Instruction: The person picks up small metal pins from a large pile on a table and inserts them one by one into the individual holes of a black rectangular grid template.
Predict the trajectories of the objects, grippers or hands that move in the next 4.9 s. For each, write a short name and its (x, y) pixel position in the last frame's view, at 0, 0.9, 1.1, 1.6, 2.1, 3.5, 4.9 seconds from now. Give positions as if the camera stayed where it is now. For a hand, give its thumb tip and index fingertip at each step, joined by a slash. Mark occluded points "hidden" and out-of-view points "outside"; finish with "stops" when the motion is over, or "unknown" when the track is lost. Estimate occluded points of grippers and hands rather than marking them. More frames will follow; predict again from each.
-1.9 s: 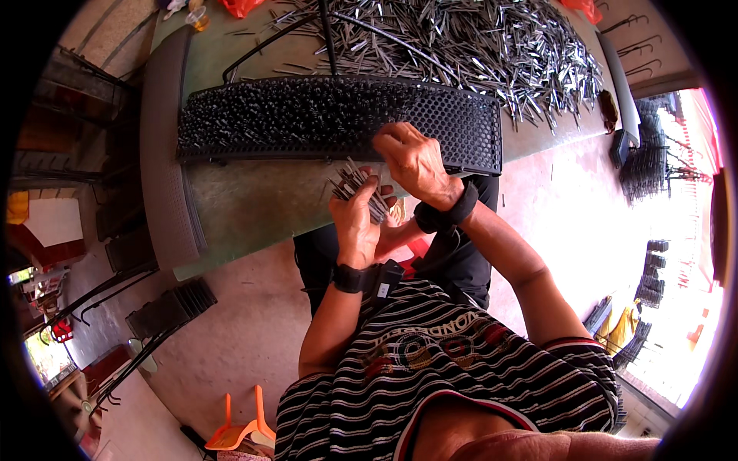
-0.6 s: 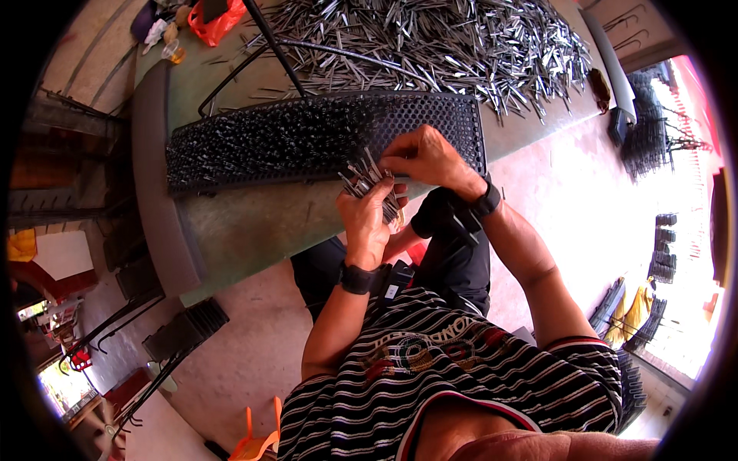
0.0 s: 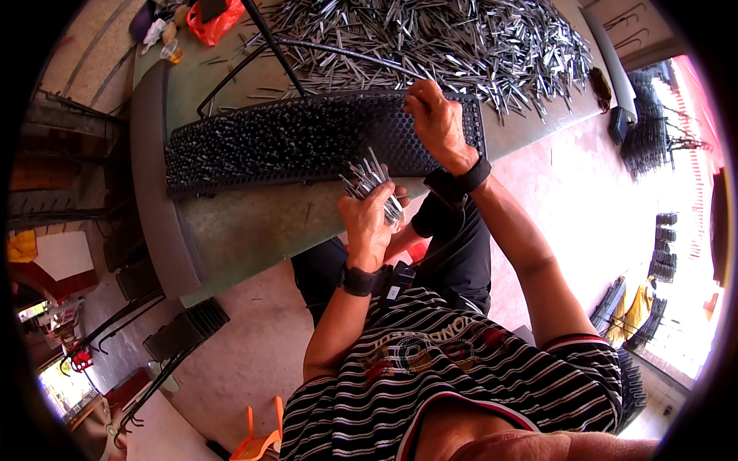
right hand: (411, 98)/(412, 92) (424, 87)/(424, 85) (414, 92)/(413, 90) (402, 135)/(405, 135) (399, 104)/(402, 100) (396, 112)/(398, 102) (398, 117)/(399, 118)

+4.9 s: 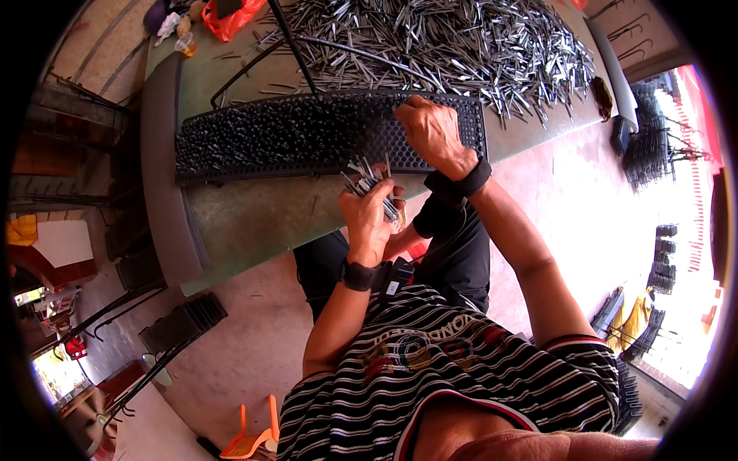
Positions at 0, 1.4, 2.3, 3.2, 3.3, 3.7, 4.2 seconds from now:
bundle of metal pins: (369, 184) (365, 183) (363, 183) (366, 185) (367, 184) (390, 185) (369, 187)
left hand: (391, 179)/(385, 169) (386, 176)/(381, 165) (380, 176)/(376, 168) (383, 178)/(380, 168) (384, 176)/(382, 167) (407, 184)/(407, 175) (388, 181)/(386, 172)
right hand: (403, 116)/(404, 117) (385, 153)/(394, 151) (394, 120)/(394, 117) (396, 124)/(395, 118) (392, 130)/(397, 126) (395, 142)/(396, 148) (399, 113)/(398, 107)

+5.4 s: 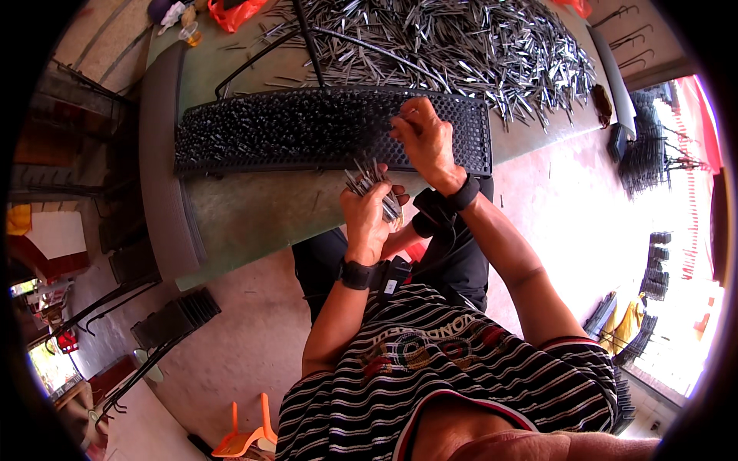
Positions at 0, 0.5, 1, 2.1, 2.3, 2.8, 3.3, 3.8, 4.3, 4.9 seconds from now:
bundle of metal pins: (371, 186) (368, 184) (372, 186) (368, 188) (366, 188) (366, 189) (361, 189) (359, 189) (365, 187) (357, 192)
left hand: (389, 180)/(385, 169) (387, 176)/(383, 168) (391, 179)/(387, 170) (387, 182)/(382, 172) (385, 181)/(381, 175) (386, 180)/(381, 173) (376, 178)/(373, 171) (373, 177)/(371, 172) (378, 178)/(378, 171) (371, 177)/(371, 178)
right hand: (398, 119)/(404, 112) (388, 154)/(395, 153) (395, 122)/(401, 117) (398, 128)/(400, 121) (392, 137)/(392, 132) (390, 145)/(392, 145) (390, 138)/(388, 132) (386, 155)/(391, 154) (389, 164)/(388, 165) (385, 143)/(386, 137)

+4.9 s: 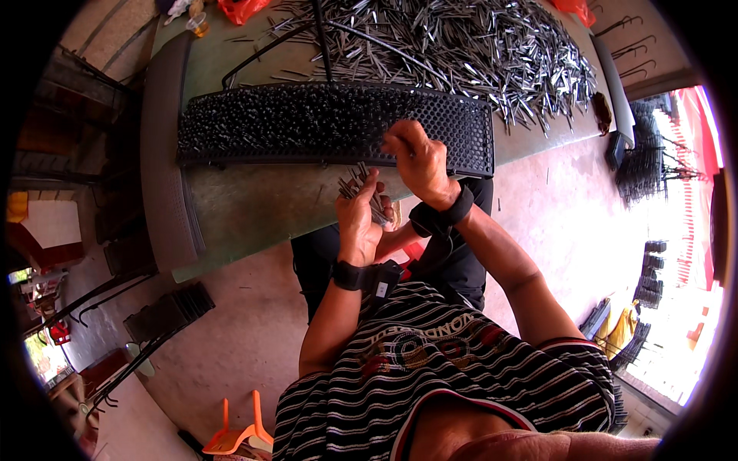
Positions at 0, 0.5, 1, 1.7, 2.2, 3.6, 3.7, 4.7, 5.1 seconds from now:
bundle of metal pins: (361, 187) (350, 189) (380, 166) (409, 157) (395, 151) (400, 152) stops
left hand: (375, 172)/(375, 174) (362, 173)/(363, 172) (407, 165)/(401, 149) (433, 159)/(432, 155) (417, 152)/(415, 146) (422, 148)/(419, 143) (424, 149)/(419, 142) stops
right hand: (391, 139)/(393, 133) (392, 153)/(379, 146) (428, 158)/(391, 153) (438, 144)/(434, 147) (450, 109)/(446, 113) (455, 87)/(454, 86) (449, 93)/(449, 92) (443, 95)/(444, 93) (431, 126)/(430, 129)

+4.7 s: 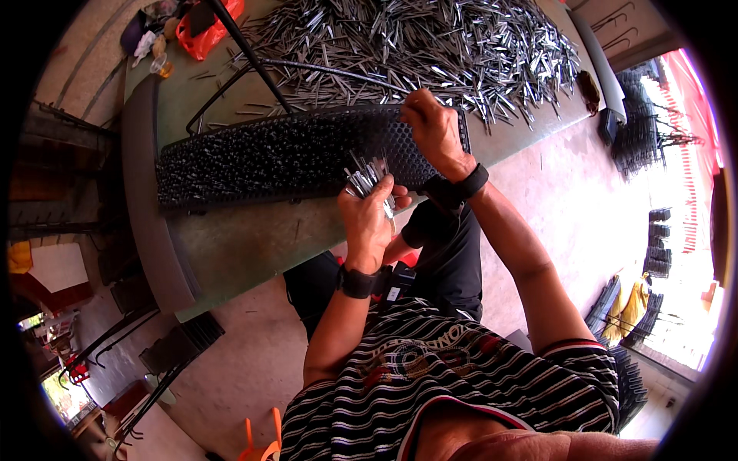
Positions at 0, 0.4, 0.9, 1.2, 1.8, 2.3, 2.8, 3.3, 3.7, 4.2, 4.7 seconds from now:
right hand: (408, 108)/(410, 106) (397, 146)/(398, 149) (416, 108)/(418, 104) (406, 128)/(408, 127) (415, 113)/(418, 106) (403, 118)/(402, 115) (400, 118)/(407, 113) (389, 126)/(391, 123) (399, 126)/(397, 122) (386, 132)/(389, 126) (395, 124)/(401, 118)

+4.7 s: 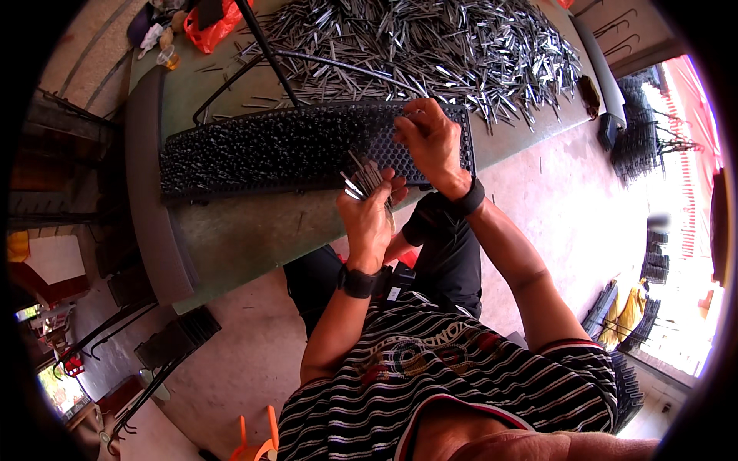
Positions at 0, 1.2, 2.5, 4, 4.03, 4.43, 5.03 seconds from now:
bundle of metal pins: (366, 181) (362, 191) (365, 196) (356, 203) (356, 203) (352, 203) (360, 203)
left hand: (389, 181)/(381, 168) (383, 190)/(381, 182) (383, 192)/(383, 183) (374, 198)/(369, 188) (373, 198)/(367, 189) (369, 198)/(364, 191) (378, 198)/(372, 188)
right hand: (400, 119)/(407, 114) (393, 128)/(394, 120) (389, 152)/(390, 152) (393, 147)/(393, 143) (394, 141)/(394, 137) (384, 144)/(381, 138) (385, 149)/(380, 144)

